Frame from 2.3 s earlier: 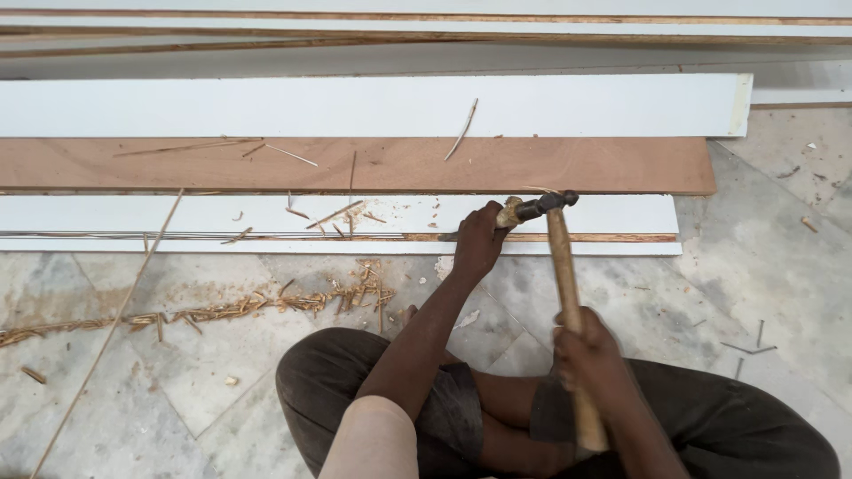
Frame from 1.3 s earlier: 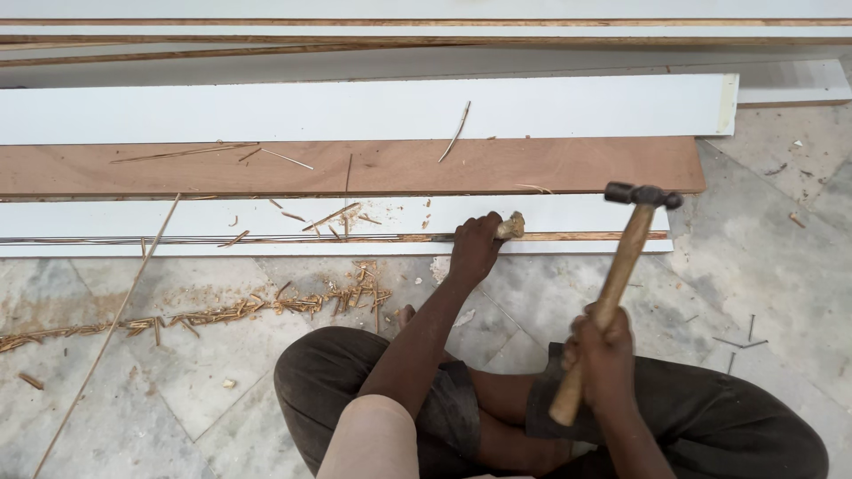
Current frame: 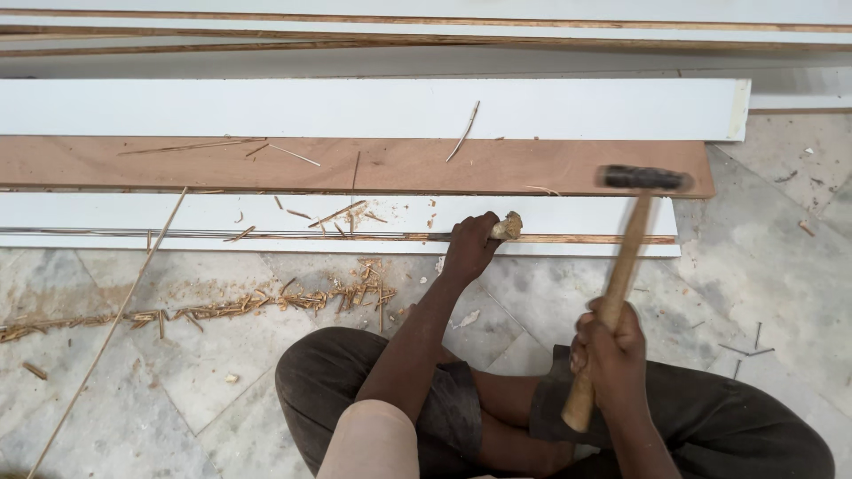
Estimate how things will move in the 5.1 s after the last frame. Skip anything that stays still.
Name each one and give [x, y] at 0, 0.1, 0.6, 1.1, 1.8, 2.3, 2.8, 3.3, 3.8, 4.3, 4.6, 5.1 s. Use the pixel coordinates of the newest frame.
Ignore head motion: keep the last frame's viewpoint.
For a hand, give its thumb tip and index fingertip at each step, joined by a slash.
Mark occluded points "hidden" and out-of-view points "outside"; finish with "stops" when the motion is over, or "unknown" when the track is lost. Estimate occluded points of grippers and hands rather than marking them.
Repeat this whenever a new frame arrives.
ball-peen hammer with wooden handle: [620, 277] [626, 286] [545, 313] [646, 290] [565, 299] [526, 312] [528, 316] [515, 324] [514, 334] [510, 333] [511, 332] [567, 311]
chisel with wooden handle: [477, 233] [480, 230] [468, 232] [467, 232] [461, 227] [457, 224] [456, 229] [443, 234] [362, 198] [407, 204] [461, 228] [453, 223]
left hand: [502, 236]/[497, 226] [503, 237]/[498, 227] [496, 241]/[491, 234] [489, 235]/[486, 224] [486, 230]/[480, 219] [483, 233]/[479, 223] [475, 236]/[473, 227] [458, 238]/[460, 227] [372, 181]/[356, 173] [427, 200]/[410, 177] [483, 236]/[482, 222] [473, 229]/[472, 210]
right hand: [584, 318]/[584, 305] [571, 325]/[573, 315] [532, 340]/[534, 339] [613, 322]/[615, 313] [534, 332]/[537, 327] [503, 340]/[506, 336] [510, 338]/[511, 339] [498, 342]/[499, 343] [499, 341]/[501, 346] [496, 342]/[498, 345] [496, 341]/[498, 345] [547, 327]/[548, 328]

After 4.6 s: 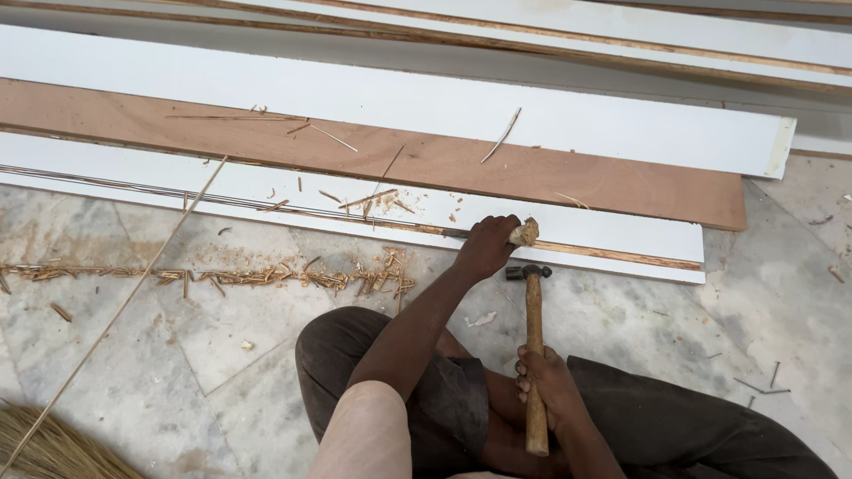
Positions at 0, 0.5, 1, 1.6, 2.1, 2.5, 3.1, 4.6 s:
ball-peen hammer with wooden handle: [535, 342] [596, 325] [550, 326] [563, 325] [576, 315] [538, 342] [684, 300] [638, 291]
chisel with wooden handle: [493, 234] [485, 228] [485, 234] [481, 235] [476, 236] [466, 240] [467, 229] [446, 231]
left hand: [514, 244]/[514, 231] [504, 236]/[506, 218] [502, 241]/[504, 222] [498, 242]/[497, 229] [498, 248]/[494, 233] [485, 246]/[484, 236] [486, 235]/[485, 223] [461, 234]/[462, 222]
right hand: [519, 349]/[521, 354] [575, 340]/[576, 341] [545, 347]/[547, 347] [548, 348]/[546, 347] [559, 344]/[556, 344] [524, 353]/[519, 352] [622, 331]/[628, 328] [597, 319]/[599, 314]

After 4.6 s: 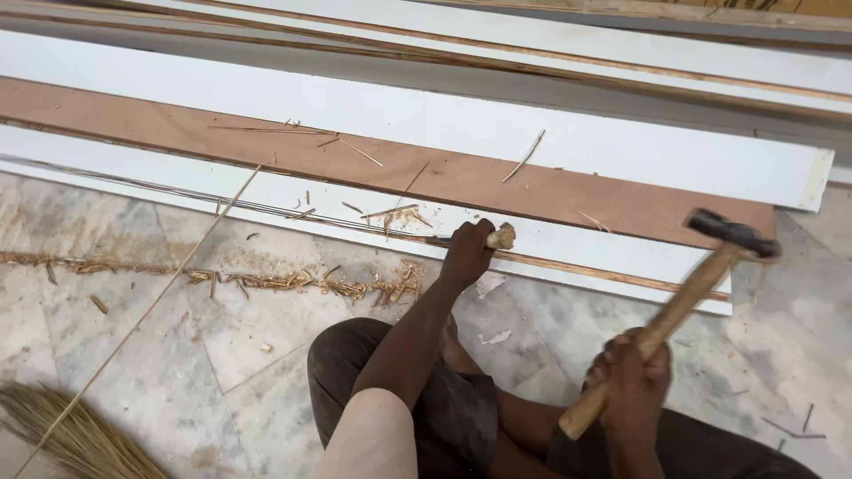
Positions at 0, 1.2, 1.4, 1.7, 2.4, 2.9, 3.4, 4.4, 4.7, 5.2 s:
ball-peen hammer with wooden handle: [672, 317] [551, 315] [614, 313] [591, 297] [529, 328] [521, 321] [549, 333] [598, 350] [593, 347] [596, 343]
chisel with wooden handle: [473, 239] [472, 238] [474, 233] [467, 232] [467, 237] [455, 233] [417, 224] [573, 269] [530, 255] [515, 245]
left hand: [487, 243]/[489, 230] [490, 242]/[490, 227] [488, 241]/[489, 227] [484, 243]/[484, 229] [484, 250]/[483, 236] [463, 227]/[464, 217] [438, 215]/[435, 194] [608, 290]/[607, 265] [559, 260]/[557, 252] [536, 248]/[528, 235]
right hand: [625, 342]/[628, 337] [533, 340]/[535, 336] [555, 334]/[560, 332] [557, 333]/[561, 330] [510, 345]/[512, 349] [505, 339]/[507, 342] [530, 338]/[535, 344] [578, 351]/[587, 350] [575, 356]/[584, 351] [577, 348]/[584, 344]

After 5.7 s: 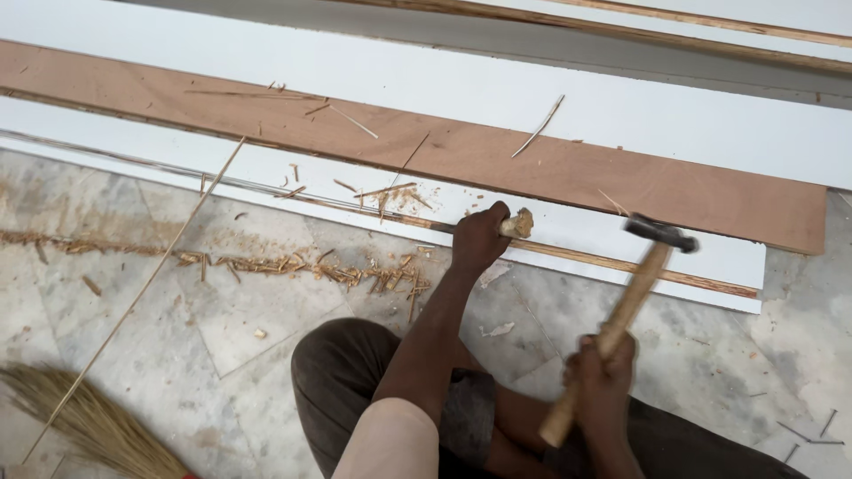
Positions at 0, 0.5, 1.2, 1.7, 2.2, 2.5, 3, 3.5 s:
ball-peen hammer with wooden handle: [622, 317] [580, 313] [537, 366] [532, 361] stops
chisel with wooden handle: [483, 228] [471, 227] [450, 242] [443, 252] [452, 254] [504, 250] [641, 305] [722, 296]
left hand: [510, 232]/[503, 221] [497, 231]/[488, 220] [482, 252]/[486, 233] [471, 265]/[468, 247] [481, 271]/[474, 251] [524, 271]/[533, 260] [651, 321]/[666, 304] [694, 321]/[702, 306]
right hand: [584, 344]/[597, 332] [547, 341]/[560, 325] [524, 370]/[535, 376] [580, 337]/[582, 314] [709, 325]/[711, 305] [655, 319]/[662, 301] [684, 340]/[681, 312] [752, 325]/[743, 300]

